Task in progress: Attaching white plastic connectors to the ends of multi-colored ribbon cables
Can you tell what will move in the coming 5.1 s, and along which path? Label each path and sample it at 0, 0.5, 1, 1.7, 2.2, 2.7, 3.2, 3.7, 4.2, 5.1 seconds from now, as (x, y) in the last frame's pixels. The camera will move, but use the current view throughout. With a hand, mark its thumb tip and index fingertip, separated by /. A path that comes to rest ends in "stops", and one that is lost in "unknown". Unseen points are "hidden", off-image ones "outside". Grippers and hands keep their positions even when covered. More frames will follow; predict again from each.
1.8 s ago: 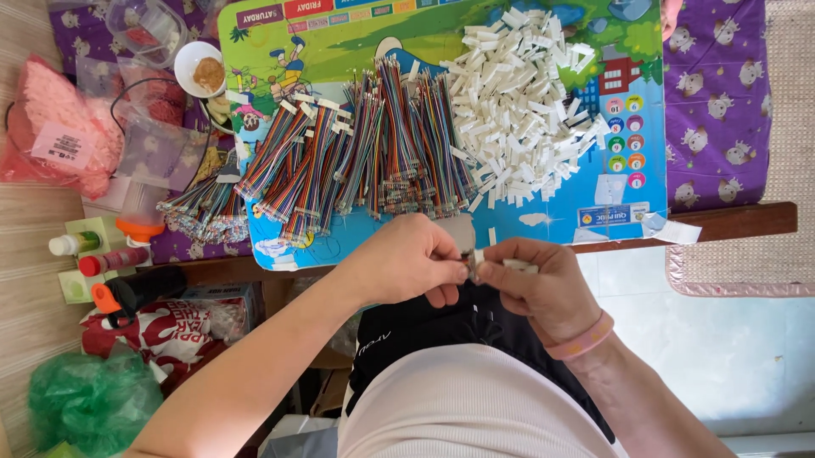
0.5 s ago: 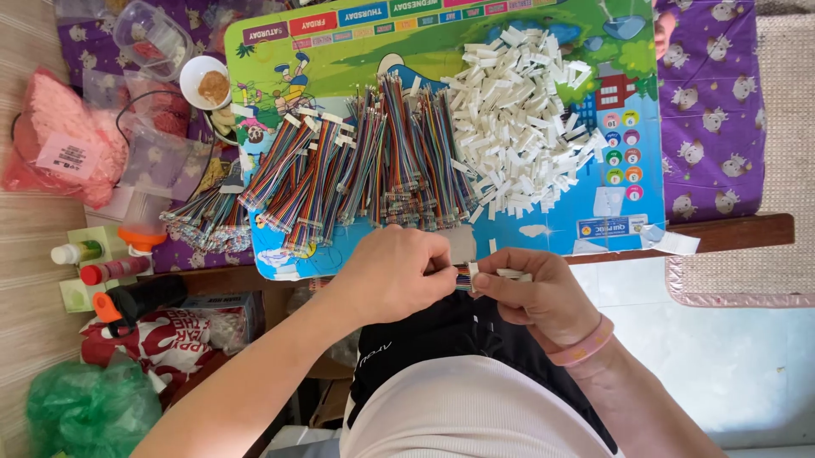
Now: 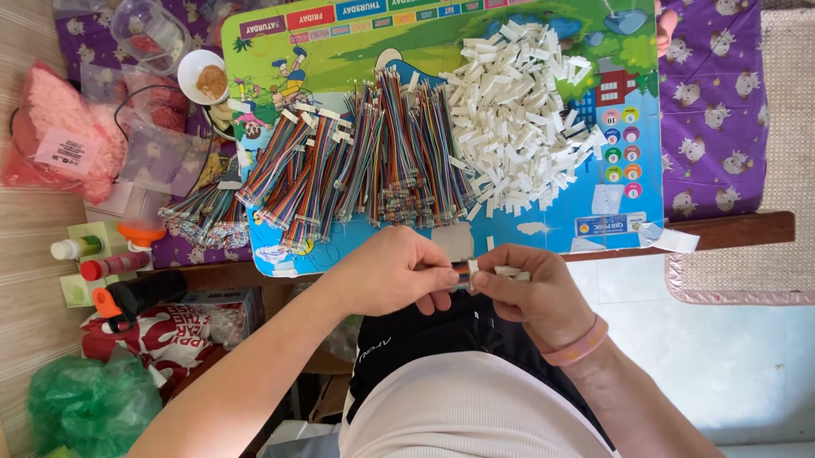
multi-colored ribbon cable: (458, 276) (453, 265) (442, 256) (266, 168) stops
multi-colored ribbon cable: hidden hidden hidden (402, 149) (432, 169) (432, 186) (431, 217) (449, 292) (446, 284) (443, 292)
white plastic connector: (474, 270) (471, 262) (463, 252) (260, 116) stops
handful of white plastic connectors: (511, 272) (511, 266) (511, 277) (520, 260) (468, 252) (491, 252) hidden hidden hidden (515, 255)
left hand: (454, 279)/(458, 298) (451, 274)/(448, 294) (447, 261)/(444, 283) (408, 171)/(390, 187) (443, 212)/(425, 230) (462, 218)/(463, 216) (422, 154)/(434, 152) (484, 252)/(487, 251) (483, 249)/(484, 247) (482, 254)/(478, 256)
right hand: (471, 278)/(471, 273) (470, 269)/(472, 263) (468, 255)/(469, 256) (497, 223)/(482, 219) (443, 215)/(431, 217) (455, 250)/(452, 258) (461, 288)/(454, 293) (488, 216)/(478, 220) (476, 227)/(468, 222) (481, 208)/(491, 247)

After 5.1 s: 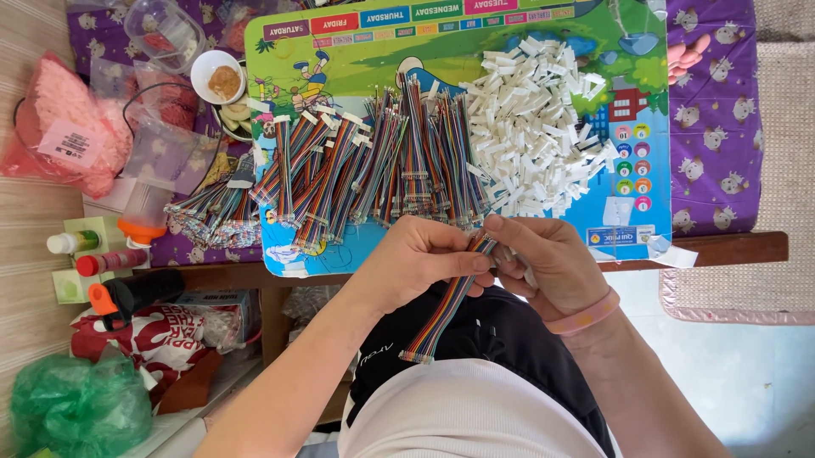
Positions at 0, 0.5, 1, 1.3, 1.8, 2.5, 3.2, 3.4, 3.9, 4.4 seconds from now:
multi-colored ribbon cable: (451, 302) (447, 308) (442, 305) (437, 296) (423, 281) (431, 296) (419, 306) (419, 301) (416, 298) (414, 296)
white plastic connector: hidden hidden hidden hidden (482, 246) (493, 262) (499, 282) (498, 287) stops
handful of white plastic connectors: (522, 267) (525, 272) (516, 278) (515, 274) (521, 278) (528, 299) (551, 305) (552, 309) stops
left hand: (491, 265)/(487, 267) (490, 274)/(487, 274) (488, 273)/(484, 274) (488, 256)/(488, 263) (471, 246)/(475, 250) (485, 277)/(492, 276) (479, 305)/(477, 306) stops
right hand: (491, 220)/(499, 259) (496, 222)/(489, 250) (489, 226)/(483, 257) (489, 217)/(485, 248) (508, 246)/(489, 222) (494, 273)/(482, 259) (508, 289)/(496, 274) (507, 295)/(495, 276) stops

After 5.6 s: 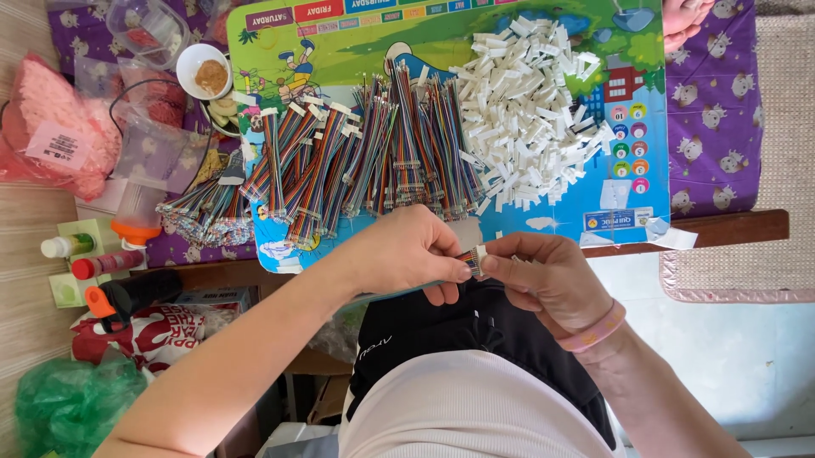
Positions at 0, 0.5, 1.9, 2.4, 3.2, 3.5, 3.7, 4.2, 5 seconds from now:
multi-colored ribbon cable: (420, 286) (443, 288) (269, 160) stops
multi-colored ribbon cable: hidden hidden (403, 140) (449, 152) (450, 196) (449, 277) (454, 292) (445, 293) (448, 286)
white plastic connector: (480, 260) (471, 268) (295, 110) stops
left hand: (465, 275)/(466, 285) (457, 280)/(458, 300) (397, 162)/(392, 180) (454, 206)/(448, 194) (438, 136)/(452, 129) (501, 228)/(504, 232) (500, 254)/(503, 252) (493, 256)/(497, 249) (491, 244)/(498, 244)
right hand: (483, 266)/(478, 256) (475, 279)/(473, 271) (497, 230)/(480, 237) (468, 207)/(459, 211) (488, 263)/(486, 275) (513, 213)/(508, 254) (496, 212)/(487, 220) (498, 211)/(510, 255) (502, 213)/(496, 236)

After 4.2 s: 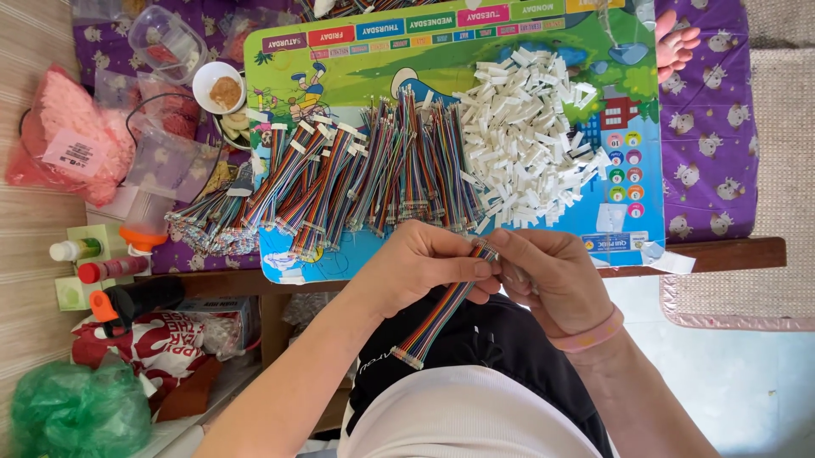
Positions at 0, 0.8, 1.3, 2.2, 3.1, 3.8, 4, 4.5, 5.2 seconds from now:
multi-colored ribbon cable: (443, 309) (452, 299) (445, 307) (441, 308) (425, 297) (419, 300) (420, 300) (432, 301) (457, 266)
handful of white plastic connectors: (516, 274) (526, 288) (522, 293) (514, 297) (533, 303) (540, 297) (541, 297) (536, 285) (524, 280)
left hand: (490, 275)/(494, 269) (488, 264)/(496, 264) (490, 270)/(497, 269) (487, 292)/(493, 289) (481, 298)/(482, 300) (478, 299)/(481, 299) (477, 299)/(479, 302) (480, 293)/(484, 304) (469, 278)/(460, 302)
right hand: (496, 232)/(507, 275) (500, 234)/(494, 256) (501, 236)/(493, 263) (496, 280)/(478, 254) (503, 286)/(486, 270) (499, 288)/(489, 273) (494, 289)/(484, 279) (487, 288)/(487, 279) (482, 274)/(482, 266)

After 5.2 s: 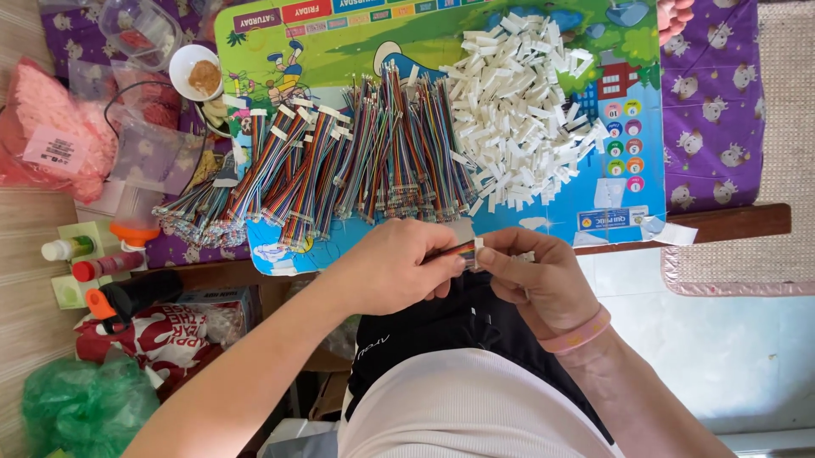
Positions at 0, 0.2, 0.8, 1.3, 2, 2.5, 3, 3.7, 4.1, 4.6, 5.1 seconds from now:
multi-colored ribbon cable: (446, 253) (442, 253) (407, 256) (273, 163) (293, 138) stops
multi-colored ribbon cable: hidden hidden hidden hidden (440, 149) (533, 171) (460, 187) (456, 275) (467, 233) (418, 275) (422, 288)
white plastic connector: (479, 249) (474, 249) (486, 245) (329, 119) (336, 113) stops
white plastic connector: hidden hidden hidden hidden hidden hidden hidden hidden hidden (491, 233) (484, 255)
handful of white plastic connectors: (522, 261) (519, 259) (531, 278) (529, 259) (483, 228) (552, 253) (526, 260) hidden hidden (531, 269) (516, 278)
left hand: (463, 262)/(455, 287) (462, 259)/(452, 286) (473, 262)/(459, 259) (355, 144)/(346, 145) (429, 186)/(434, 194) (450, 179)/(455, 165) (475, 168)/(485, 176) (492, 242)/(493, 243) (482, 238)/(485, 244) (466, 257)/(471, 255) (471, 274)/(476, 273)
right hand: (478, 256)/(478, 247) (474, 254)/(474, 247) (487, 253)/(481, 246) (510, 208)/(488, 222) (455, 199)/(450, 207) (528, 220)/(526, 228) (479, 258)/(475, 268) (490, 205)/(479, 221) (498, 209)/(485, 216) (490, 249)/(477, 217) (488, 243)/(468, 243)

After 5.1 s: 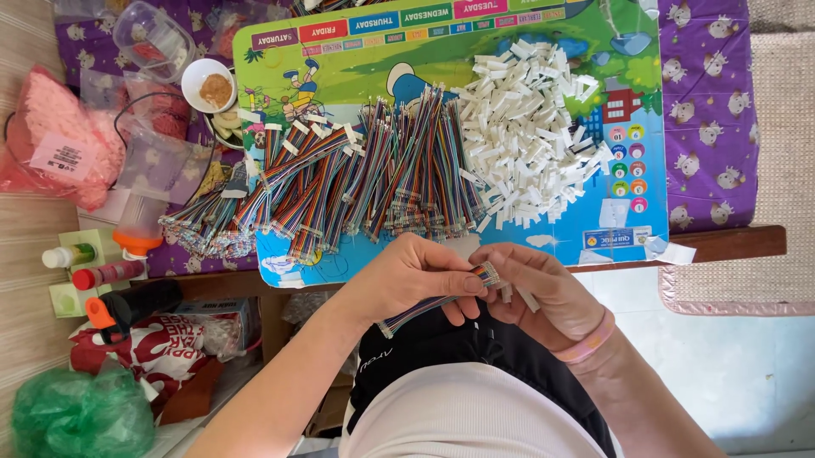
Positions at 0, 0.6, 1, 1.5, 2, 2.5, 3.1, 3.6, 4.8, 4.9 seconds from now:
multi-colored ribbon cable: (430, 304) (413, 298) (413, 298) (413, 299) (419, 301) (482, 280) (471, 263) (466, 261) (315, 179) (322, 174)
white plastic connector: (490, 272) (489, 281) (493, 283) (493, 287) (493, 276) (495, 274) (498, 259) (494, 256) (315, 121) (307, 116)
handful of white plastic connectors: (522, 295) (537, 302) (536, 305) (538, 292) (540, 280) (535, 281) (540, 271) (538, 293) hidden hidden
left hand: (480, 291)/(485, 290) (473, 299)/(471, 303) (478, 298)/(473, 301) (476, 301)/(475, 302) (480, 293)/(475, 303) (487, 288)/(484, 302) (489, 271)/(481, 299) (482, 273)/(473, 297) (314, 144)/(322, 145) (321, 142)/(299, 123)
right hand: (495, 261)/(474, 260) (498, 287)/(486, 273) (501, 288)/(493, 272) (498, 290)/(489, 278) (492, 282)/(490, 274) (491, 284)/(490, 273) (496, 267)/(494, 259) (493, 264)/(490, 259) (451, 227)/(462, 231) (446, 229)/(463, 235)

